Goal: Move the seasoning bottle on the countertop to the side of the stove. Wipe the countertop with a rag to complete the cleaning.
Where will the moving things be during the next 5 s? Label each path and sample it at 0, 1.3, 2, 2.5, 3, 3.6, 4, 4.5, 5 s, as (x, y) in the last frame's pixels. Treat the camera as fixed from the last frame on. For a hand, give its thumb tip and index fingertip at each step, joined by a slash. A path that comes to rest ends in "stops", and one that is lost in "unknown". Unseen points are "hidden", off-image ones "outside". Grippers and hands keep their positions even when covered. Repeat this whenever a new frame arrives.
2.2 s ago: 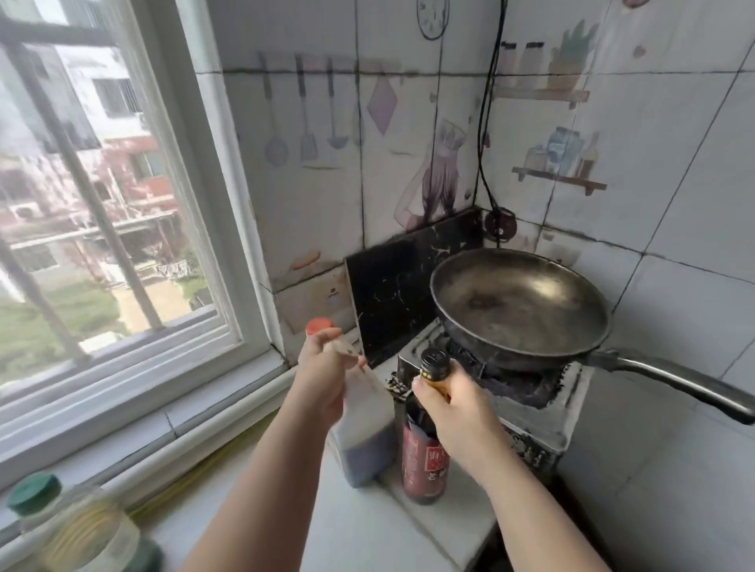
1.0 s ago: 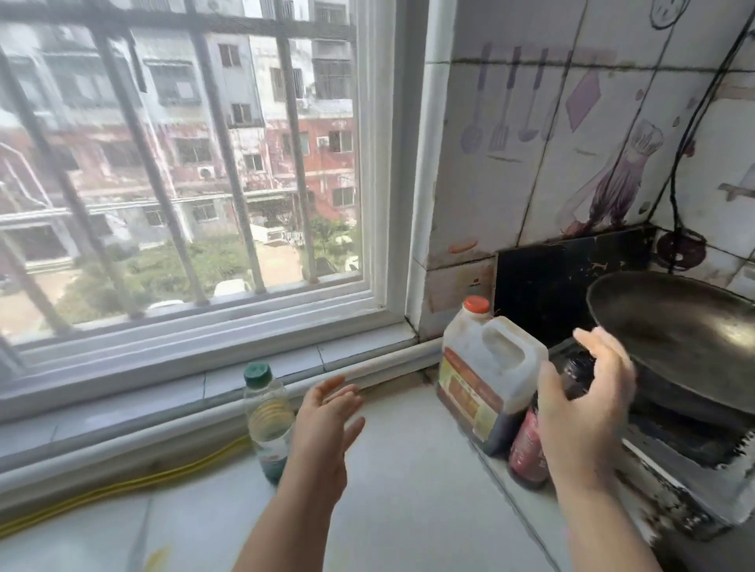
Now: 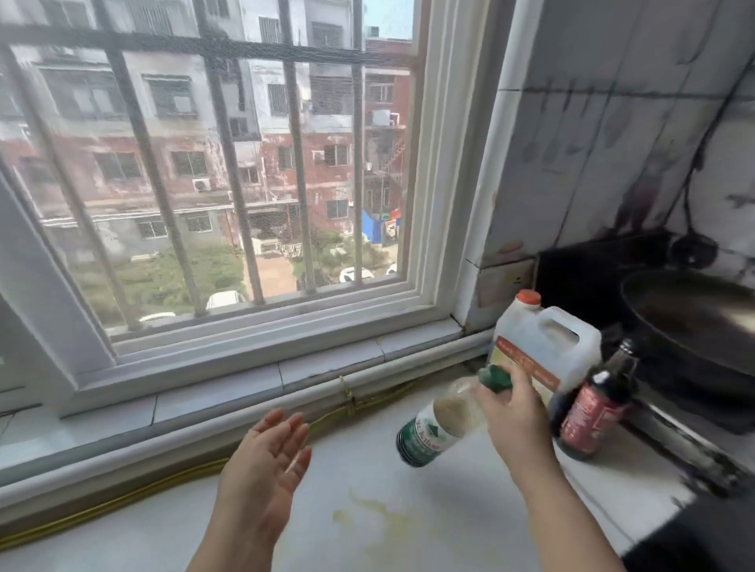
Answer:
left hand: (291, 427)/(289, 410) (232, 555)/(230, 532) unknown
right hand: (471, 383)/(481, 369) (556, 386)/(541, 356) outside unknown

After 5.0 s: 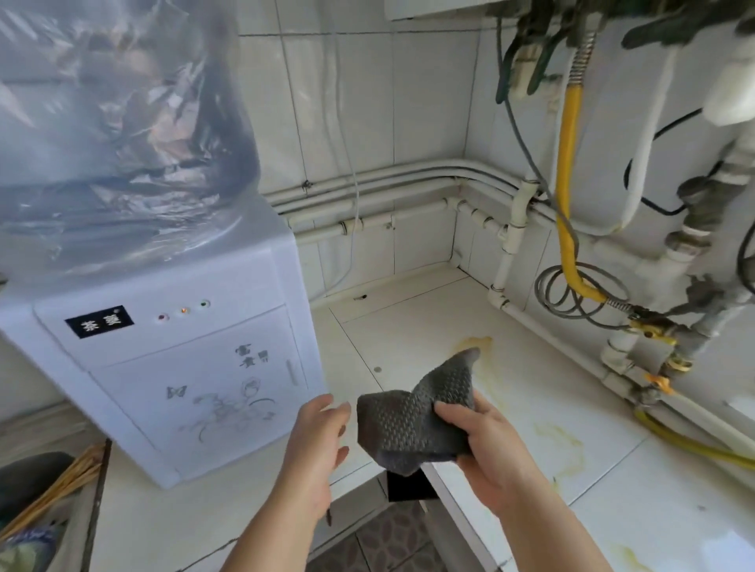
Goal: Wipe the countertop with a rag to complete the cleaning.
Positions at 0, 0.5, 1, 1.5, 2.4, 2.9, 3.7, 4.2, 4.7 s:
dark gray rag: (418, 419) (438, 404) (421, 394) (425, 354) (454, 326) (434, 291) (439, 298) (369, 310) (475, 314)
left hand: (349, 400)/(339, 392) (421, 369)/(426, 369) (374, 357)/(370, 344) (382, 331)/(374, 321) (394, 318)/(394, 303) (392, 317)/(395, 298) (391, 315)/(395, 296) (361, 326)/(343, 314) (412, 327)/(410, 309)
right hand: (432, 408)/(424, 391) (442, 382)/(455, 351) (380, 413)/(393, 410) (397, 357)/(404, 341) (427, 316)/(434, 323) (411, 291)/(420, 279) (416, 297)/(423, 283) (352, 314)/(348, 302) (452, 306)/(464, 293)

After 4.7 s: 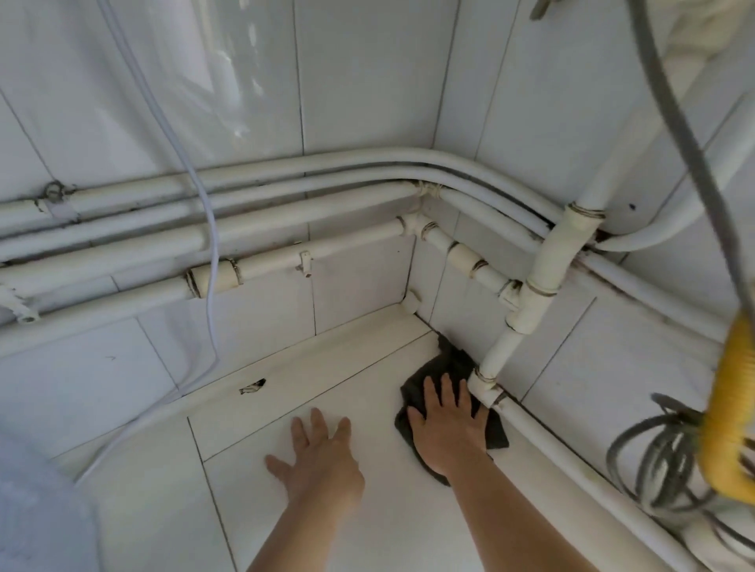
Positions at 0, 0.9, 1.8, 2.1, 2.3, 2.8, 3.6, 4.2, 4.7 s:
dark gray rag: (448, 407) outside outside outside outside outside hidden outside outside
left hand: (345, 454)/(342, 410) (348, 559)/(363, 490) outside outside outside outside outside outside outside
right hand: (413, 402)/(431, 371) outside outside outside outside outside unknown

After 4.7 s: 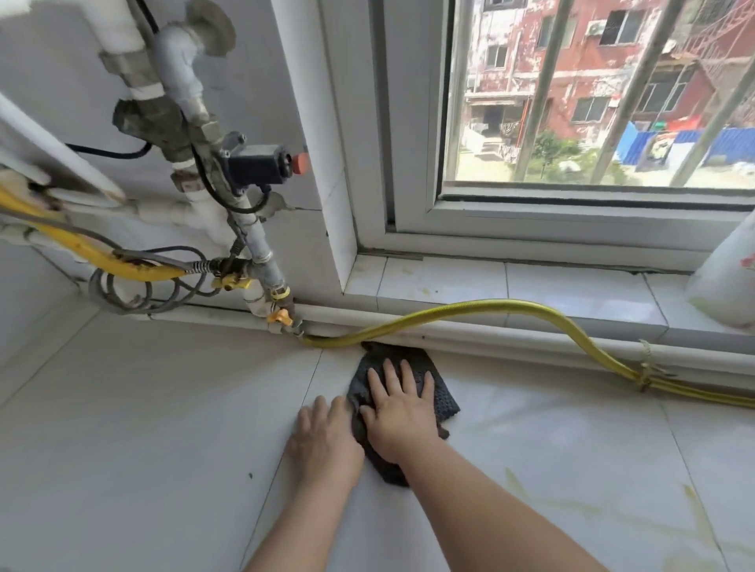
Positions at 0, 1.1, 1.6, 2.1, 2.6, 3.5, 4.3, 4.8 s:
dark gray rag: (401, 403) (470, 546) outside outside (699, 550) (706, 460) outside outside
left hand: (342, 421)/(339, 391) (375, 507)/(381, 461) (488, 549)/(491, 495) outside/(649, 537) (613, 524)/(598, 477) (605, 448)/(598, 418) outside outside
right hand: (363, 399)/(371, 362) (419, 557)/(436, 481) outside outside outside/(644, 565) (658, 429)/(662, 395) outside outside

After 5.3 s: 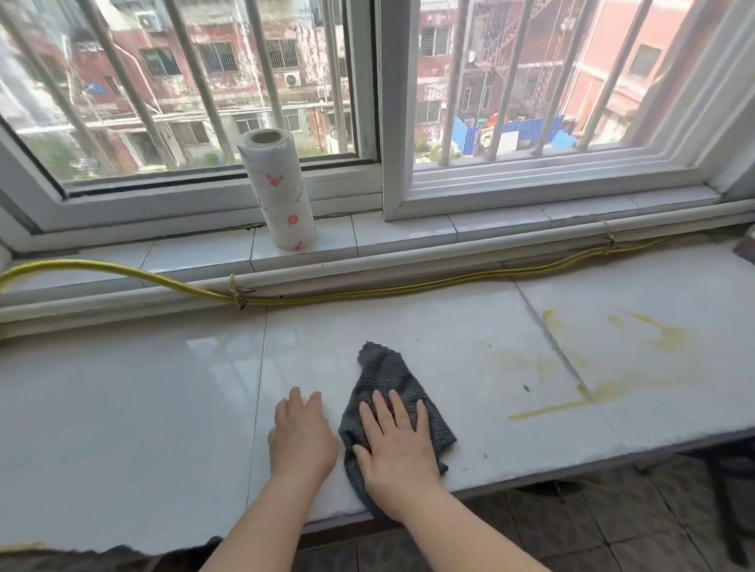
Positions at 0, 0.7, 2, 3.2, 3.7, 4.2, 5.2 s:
dark gray rag: (393, 422) (466, 334) (504, 305) (667, 345) (754, 367) outside (705, 269)
long yellow gas hose: (431, 284) (409, 291) (391, 303) (405, 318) stops
left hand: (319, 416)/(313, 383) (431, 275)/(430, 261) (427, 274)/(424, 274) (505, 324)/(501, 315) (706, 312)/(700, 304) (685, 287)/(680, 281) (636, 278)/(630, 282)
right hand: (361, 458)/(373, 439) (444, 357)/(437, 336) (477, 294)/(483, 283) (688, 337)/(683, 313) (747, 351)/outside (749, 290)/outside (698, 257)/(689, 235)

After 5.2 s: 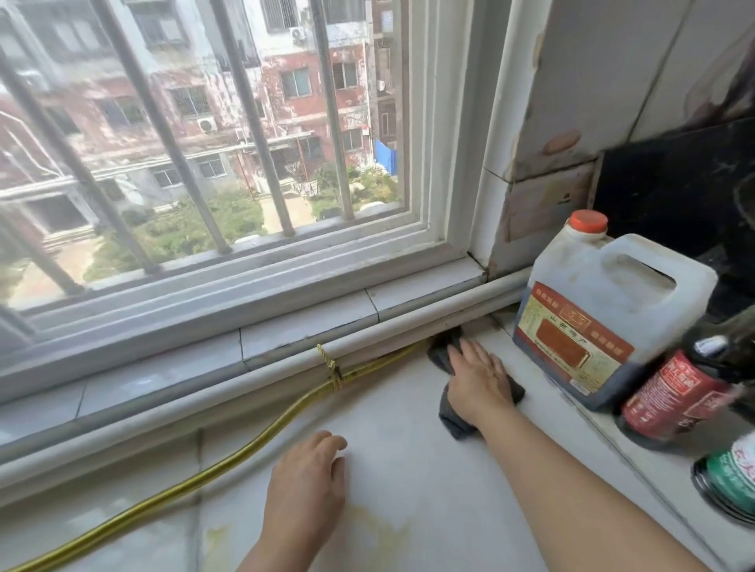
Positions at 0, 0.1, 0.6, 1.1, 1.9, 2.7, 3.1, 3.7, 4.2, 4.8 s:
dark gray rag: (470, 383) (421, 410) (529, 475) outside outside (350, 561) outside outside outside outside
left hand: (341, 450)/(351, 443) (333, 461)/(342, 455) (237, 532)/(250, 499) outside outside outside outside outside outside outside
right hand: (458, 369)/(451, 332) (410, 399)/(394, 362) (520, 459)/(513, 417) outside outside (342, 548)/(354, 492) outside outside outside outside

